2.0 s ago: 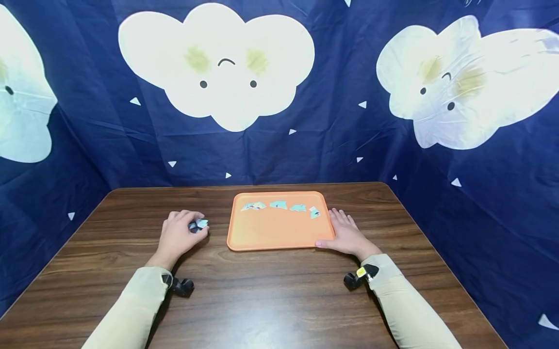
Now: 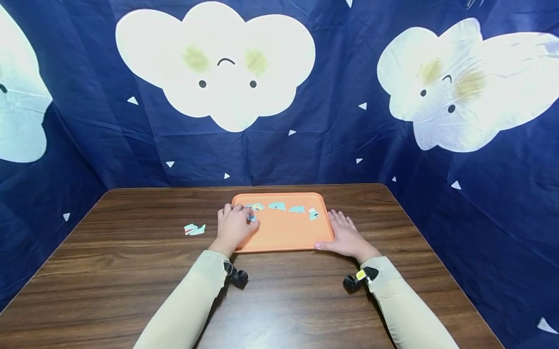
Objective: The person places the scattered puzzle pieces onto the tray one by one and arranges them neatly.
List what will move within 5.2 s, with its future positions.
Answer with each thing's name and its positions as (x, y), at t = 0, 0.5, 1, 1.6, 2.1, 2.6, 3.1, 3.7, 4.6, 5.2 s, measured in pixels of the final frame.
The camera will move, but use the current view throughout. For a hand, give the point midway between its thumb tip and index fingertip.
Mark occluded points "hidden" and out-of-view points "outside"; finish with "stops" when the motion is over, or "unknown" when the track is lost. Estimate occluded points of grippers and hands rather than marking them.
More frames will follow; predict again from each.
light blue puzzle piece with red mark: (190, 227) (190, 227) (190, 227) (191, 227) (190, 227) (185, 228) (185, 227) (221, 218) (264, 220) (268, 220)
left hand: (248, 221) (233, 213) (183, 225) (179, 230) (180, 228) (177, 230) (174, 230) (210, 222) (256, 224) (262, 221)

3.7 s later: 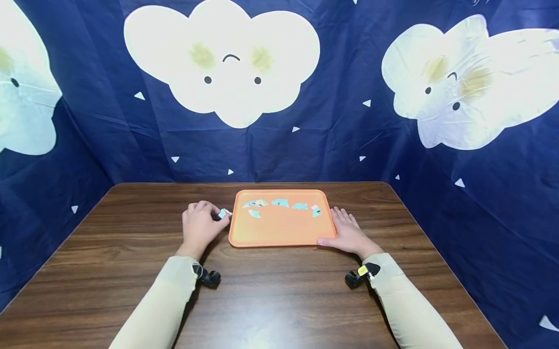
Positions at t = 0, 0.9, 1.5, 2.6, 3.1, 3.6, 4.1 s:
light blue puzzle piece with red mark: (224, 213) (267, 216) (271, 216) stops
left hand: (214, 217) (259, 220) (265, 217) (263, 212) (227, 208) (199, 220) (197, 227)

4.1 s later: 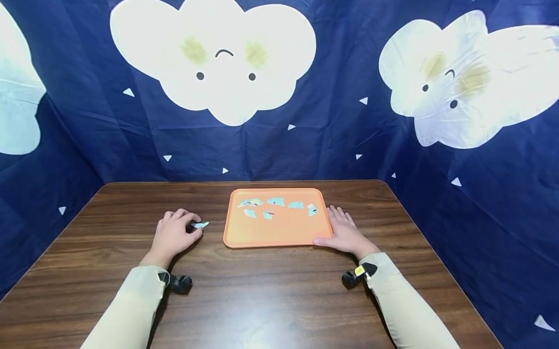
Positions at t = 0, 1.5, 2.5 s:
long pointed light blue puzzle piece: (201, 225) (220, 215) (271, 214)
left hand: (191, 227) (216, 218) (267, 217)

